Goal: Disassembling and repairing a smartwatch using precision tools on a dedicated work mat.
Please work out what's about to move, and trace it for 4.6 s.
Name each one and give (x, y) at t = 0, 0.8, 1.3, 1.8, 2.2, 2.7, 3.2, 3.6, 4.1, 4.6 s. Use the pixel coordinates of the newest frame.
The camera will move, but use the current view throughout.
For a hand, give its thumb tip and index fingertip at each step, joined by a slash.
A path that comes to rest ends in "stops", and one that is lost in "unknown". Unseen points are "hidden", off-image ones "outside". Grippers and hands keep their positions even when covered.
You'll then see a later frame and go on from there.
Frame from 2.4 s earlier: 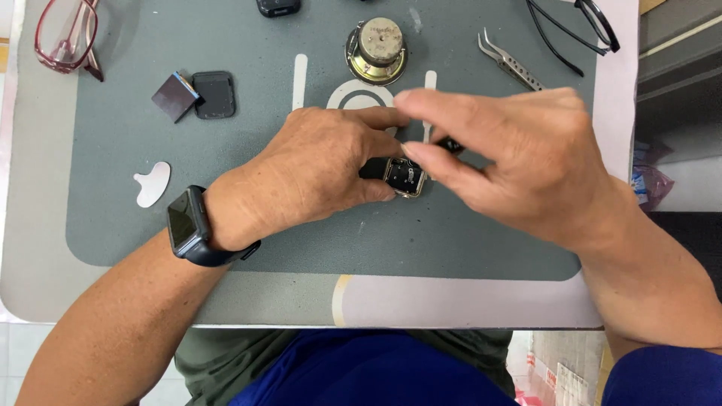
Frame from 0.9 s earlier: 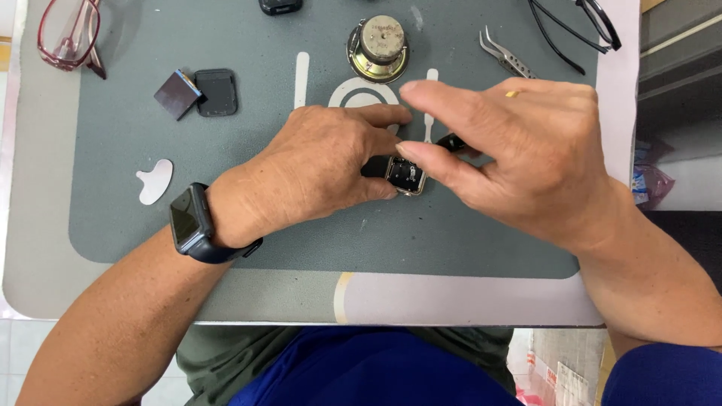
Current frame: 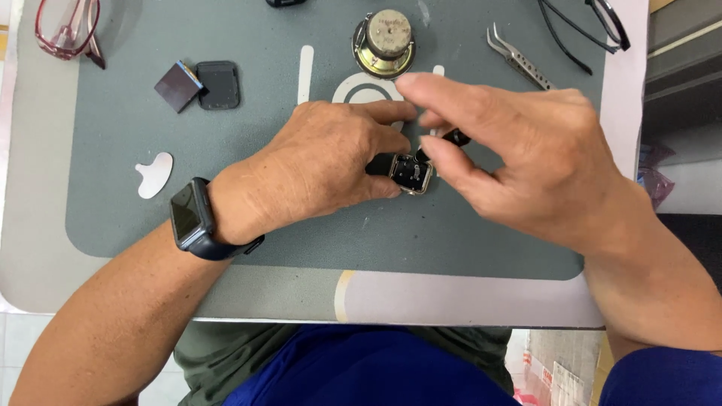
open gold-framed smartwatch body: (412, 173) (416, 182) (419, 184) stops
black precision screwdriver: (458, 138) (450, 159) (467, 149) (454, 158) (462, 157) (459, 150) (471, 162) (480, 171) (451, 163) (468, 157)
left hand: (390, 190)/(390, 160) (402, 198)/(405, 170) (405, 198)/(393, 179) (407, 193)/(393, 178) (410, 198)/(399, 177) (401, 200)/(401, 174) (404, 204)/(424, 158) (406, 203)/(412, 169) (407, 202)/(409, 180) (409, 205)/(406, 179)
right hand: (451, 121)/(415, 95) (444, 154)/(406, 132) (433, 147)/(425, 113) (454, 160)/(412, 130) (436, 152)/(418, 126) (439, 127)/(410, 107) (435, 135)/(408, 118) (430, 133)/(413, 123) (447, 154)/(403, 129) (434, 145)/(433, 121)

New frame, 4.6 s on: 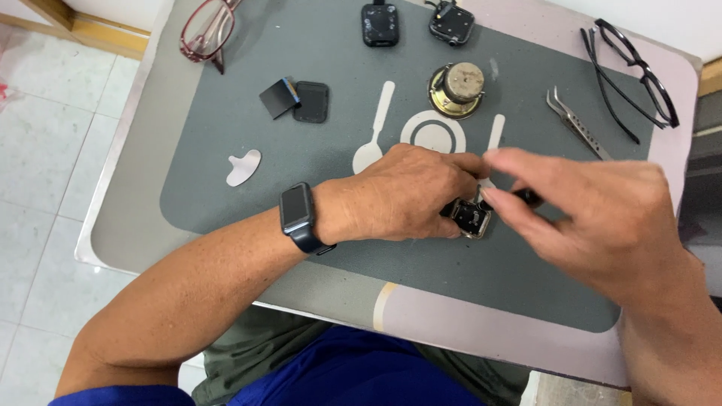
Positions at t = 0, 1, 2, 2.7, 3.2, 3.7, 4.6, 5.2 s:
black precision screwdriver: (527, 197) (525, 198) (511, 201) (499, 206) (524, 201) (493, 205) (516, 195) hidden
left hand: (456, 233)/(456, 209) (455, 230)/(455, 210) (457, 227)/(447, 208) (454, 227)/(467, 197) (451, 228)/(448, 208) (454, 230)/(475, 199) (450, 231)/(456, 199) (450, 233)/(467, 197)
right hand: (495, 182)/(501, 162) (501, 178)/(493, 165) (504, 196)/(476, 164) (506, 199)/(474, 177) (496, 188)/(497, 170) (506, 191)/(480, 172) (494, 172)/(488, 157) (510, 183)/(476, 161)

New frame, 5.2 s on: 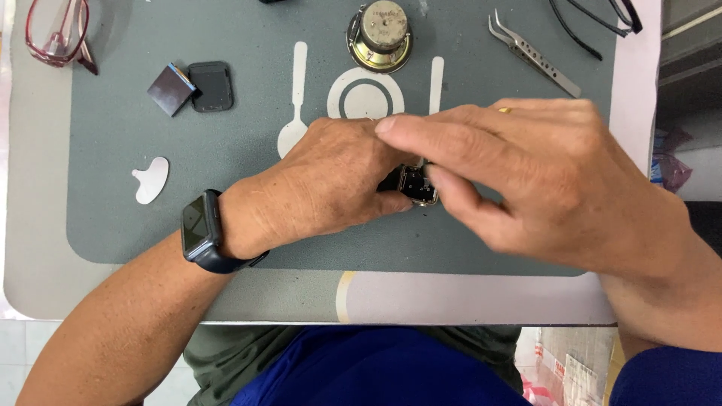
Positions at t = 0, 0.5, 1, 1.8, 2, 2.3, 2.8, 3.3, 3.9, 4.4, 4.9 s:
black precision screwdriver: hidden hidden (460, 150) (460, 154) (460, 155) (460, 157) (445, 162) (439, 175) hidden hidden hidden
left hand: (405, 205)/(417, 161) (404, 205)/(414, 159) (397, 202)/(405, 174) (400, 205)/(434, 132) (400, 201)/(423, 165) (399, 202)/(408, 176) (391, 194)/(407, 176) (404, 204)/(421, 168) (398, 204)/(434, 135) (399, 207)/(422, 158) (399, 206)/(436, 142)
right hand: (445, 142)/(392, 127) (431, 127)/(415, 121) (456, 147)/(403, 111) (431, 157)/(402, 141) (444, 150)/(403, 118) (455, 134)/(413, 121) (447, 153)/(394, 122) (445, 166)/(396, 146) (443, 152)/(397, 137) (426, 145)/(416, 137) (434, 157)/(385, 152)

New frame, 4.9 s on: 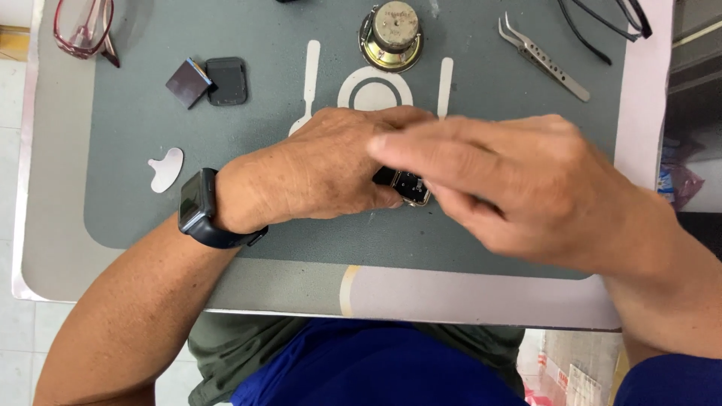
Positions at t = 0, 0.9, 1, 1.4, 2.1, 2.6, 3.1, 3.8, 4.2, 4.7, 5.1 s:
open gold-framed smartwatch body: (412, 186) (412, 192) (413, 193) (417, 187) (414, 184) (412, 186) (420, 154) outside outside stops
black precision screwdriver: hidden hidden hidden hidden hidden hidden hidden (560, 269) (574, 276) (583, 273) (641, 203)
black smartwatch body: outside outside outside outside outside outside outside outside outside (354, 84) (411, 181)
left hand: (402, 203)/(440, 142) (403, 198)/(427, 175) (402, 202)/(415, 179) (403, 202)/(424, 161) (392, 198)/(407, 171) (399, 203)/(419, 160) (402, 179)/(407, 139) outside outside (279, 12)/(291, 8) (405, 181)/(436, 149)
right hand: (436, 154)/(388, 146) (449, 181)/(402, 172) (435, 176)/(408, 166) (432, 155)/(399, 138) (437, 136)/(404, 114) (422, 141)/(406, 117) (523, 314)/(540, 314) (616, 252)/(600, 196) (628, 268)/(625, 225) (634, 269)/(632, 225) outside

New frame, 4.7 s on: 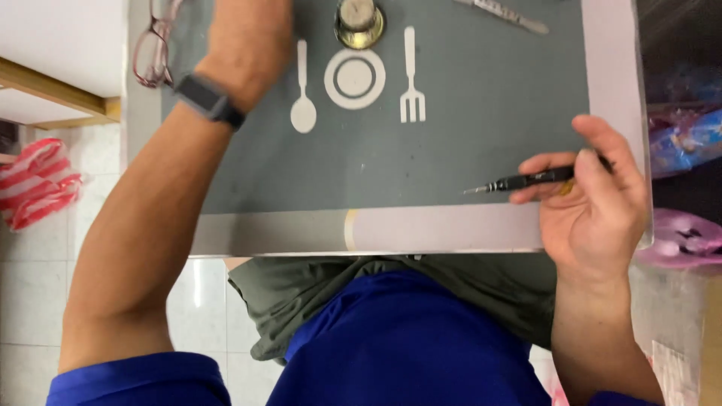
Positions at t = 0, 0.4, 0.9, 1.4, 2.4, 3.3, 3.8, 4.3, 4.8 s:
black precision screwdriver: (539, 177) (533, 86) (428, 41) (447, 35) (434, 57) (386, 85) (406, 83) (410, 82) (418, 76)
black smartwatch body: (318, 58) (364, 118) (360, 112) (365, 106) (366, 97) (363, 111) (362, 109) (361, 104) (361, 102)
left hand: (268, 26)/(276, 20) (357, 117)/(382, 91) (337, 121)/(369, 83) (345, 116)/(366, 79) (361, 140)/(367, 70) (367, 134)/(356, 101) (368, 131)/(359, 86) (367, 122)/(358, 79) (364, 118)/(358, 78)
right hand: (579, 161)/(573, 124) (614, 37)/(583, 13) (421, 30)/outside (432, 31)/outside (411, 44)/(425, 5) (380, 81)/(379, 65) (389, 75)/(396, 57) (392, 77)/(403, 55) (411, 58)/(414, 51)

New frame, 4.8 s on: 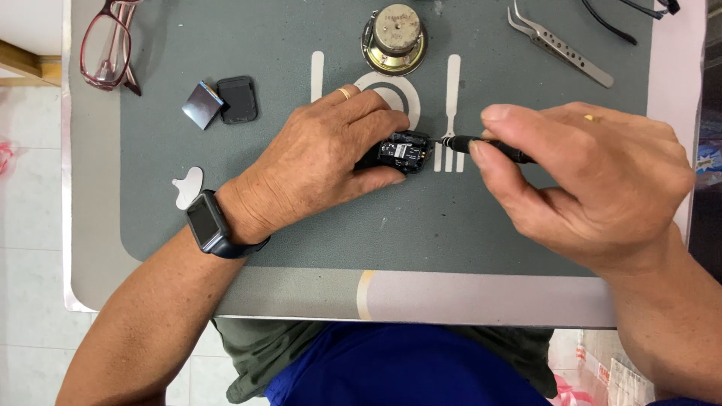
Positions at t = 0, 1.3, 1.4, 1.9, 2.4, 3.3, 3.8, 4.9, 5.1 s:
black precision screwdriver: (496, 148) outside outside outside outside (523, 2) outside outside (626, 50)
black smartwatch body: (403, 151) (402, 159) (403, 163) (400, 166) (398, 164) (407, 160) stops
left hand: (405, 172)/(406, 125) (405, 188)/(407, 130) (403, 191)/(405, 135) (401, 196)/(401, 139) (406, 199)/(403, 138) (401, 124)/(397, 97) (418, 20)/(402, 43) outside/(393, 42) (391, 31)/(411, 48)
right hand: (488, 121)/(500, 119) outside outside outside outside outside outside outside outside

